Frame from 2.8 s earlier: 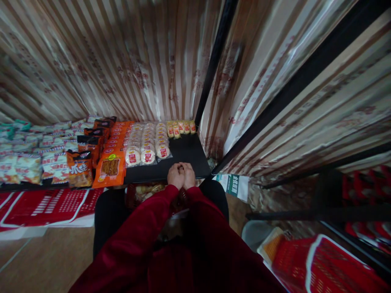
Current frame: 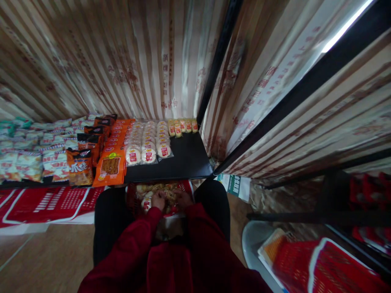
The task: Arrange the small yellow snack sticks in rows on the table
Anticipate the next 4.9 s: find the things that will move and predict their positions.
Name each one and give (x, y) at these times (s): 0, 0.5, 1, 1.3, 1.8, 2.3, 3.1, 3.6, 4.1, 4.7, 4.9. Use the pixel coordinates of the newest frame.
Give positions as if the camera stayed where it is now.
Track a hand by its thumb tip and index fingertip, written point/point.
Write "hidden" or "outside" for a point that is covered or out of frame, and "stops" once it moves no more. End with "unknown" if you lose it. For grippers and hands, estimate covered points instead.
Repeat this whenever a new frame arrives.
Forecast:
small yellow snack stick packet: (170, 196) (172, 193) (174, 191) (177, 189) (179, 186) (179, 180) (184, 164) (187, 156) (188, 152) (189, 147) (189, 143)
left hand: (163, 197)/(165, 195) (165, 195)/(163, 191) (168, 198)/(166, 191) (171, 198)/(170, 191) (169, 195)/(174, 193) (173, 191)/(179, 188) (178, 173)/(182, 166) (183, 164)/(184, 156) (185, 157)/(187, 152) (187, 149)/(187, 147) (188, 146)/(188, 144)
right hand: (173, 198)/(170, 193) (177, 195)/(176, 190) (181, 193)/(180, 186) (183, 190)/(182, 182) (186, 185)/(185, 178) (183, 179)/(184, 173) (186, 164)/(188, 159) (189, 160)/(190, 152) (191, 157)/(191, 150) (192, 153)/(193, 146) (192, 150)/(193, 143)

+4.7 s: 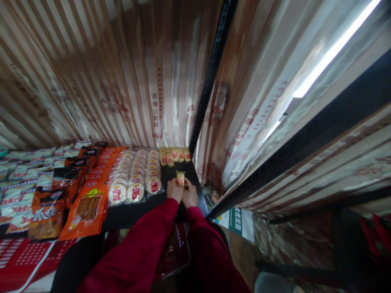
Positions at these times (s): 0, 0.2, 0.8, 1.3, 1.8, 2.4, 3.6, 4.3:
small yellow snack stick packet: (180, 179) (181, 175) (182, 166) (180, 160) (177, 158) stops
left hand: (178, 184)/(178, 180) (179, 179)/(180, 177) (181, 171)/(182, 168) (179, 166)/(180, 163) (177, 165)/(177, 163) (175, 166)/(177, 164) (176, 194)/(179, 192) (169, 223)/(173, 221)
right hand: (183, 187)/(184, 179) (184, 184)/(185, 175) (183, 172)/(185, 165) (181, 167)/(182, 160) (179, 167)/(181, 159) (179, 169)/(178, 159) (176, 193)/(172, 188) (171, 221)/(166, 211)

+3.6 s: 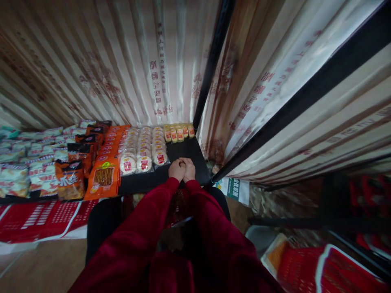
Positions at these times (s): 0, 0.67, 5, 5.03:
left hand: (182, 164)/(184, 163) (177, 187)/(180, 185) (172, 213)/(175, 205) (173, 212)/(175, 205)
right hand: (182, 164)/(178, 159) (178, 185)/(174, 178) (179, 206)/(178, 200) (179, 206)/(179, 199)

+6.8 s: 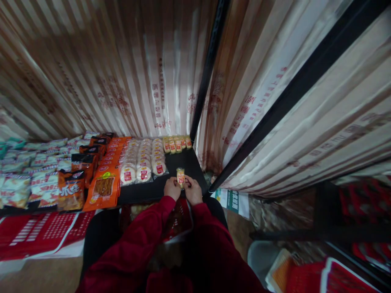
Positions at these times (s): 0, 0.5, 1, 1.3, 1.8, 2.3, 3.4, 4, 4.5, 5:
small yellow snack stick packet: (180, 177) (183, 169) (186, 163) (188, 158) (190, 150) (189, 145) (185, 145) stops
left hand: (176, 183)/(179, 181) (180, 176)/(182, 173) (184, 169)/(184, 167) (185, 163)/(187, 161) (188, 156)/(187, 155) (187, 152)/(189, 151) (182, 151)/(184, 150) (182, 153)/(184, 152) (185, 163)/(187, 160) (186, 179)/(188, 175)
right hand: (186, 184)/(183, 176) (188, 178)/(186, 169) (188, 171)/(188, 164) (190, 166)/(191, 158) (191, 159)/(193, 152) (190, 154)/(190, 149) unknown

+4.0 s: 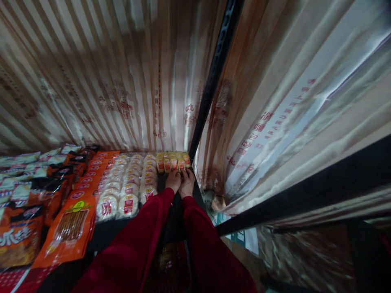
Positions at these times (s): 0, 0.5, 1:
left hand: (178, 174)/(180, 172) (181, 188)/(183, 183) (181, 216)/(184, 208)
right hand: (183, 177)/(182, 169) (182, 188)/(180, 181) (178, 212)/(176, 203)

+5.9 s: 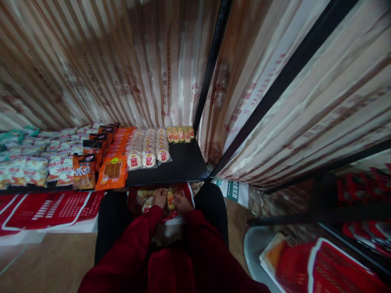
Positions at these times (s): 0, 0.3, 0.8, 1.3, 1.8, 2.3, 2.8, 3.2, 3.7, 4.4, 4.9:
small yellow snack stick packet: (170, 199) (172, 199) (178, 194) (179, 188) (183, 175) (186, 165) (189, 157) (191, 151) (194, 145) (196, 139) (196, 136)
left hand: (165, 191)/(167, 191) (167, 190)/(170, 191) (173, 190)/(174, 191) (177, 185)/(175, 186) (180, 173)/(179, 172) (182, 164)/(183, 162) (185, 156)/(185, 154) (187, 152)/(188, 150) (191, 148)/(190, 144) (192, 144)/(194, 142) (194, 141)/(195, 139)
right hand: (169, 201)/(166, 198) (173, 203)/(172, 200) (180, 198)/(178, 194) (181, 190)/(179, 188) (184, 177)/(183, 175) (188, 168)/(186, 165) (191, 160)/(190, 157) (194, 155)/(193, 152) (196, 150)/(197, 146) (194, 146)/(200, 140) (193, 145)/(197, 140)

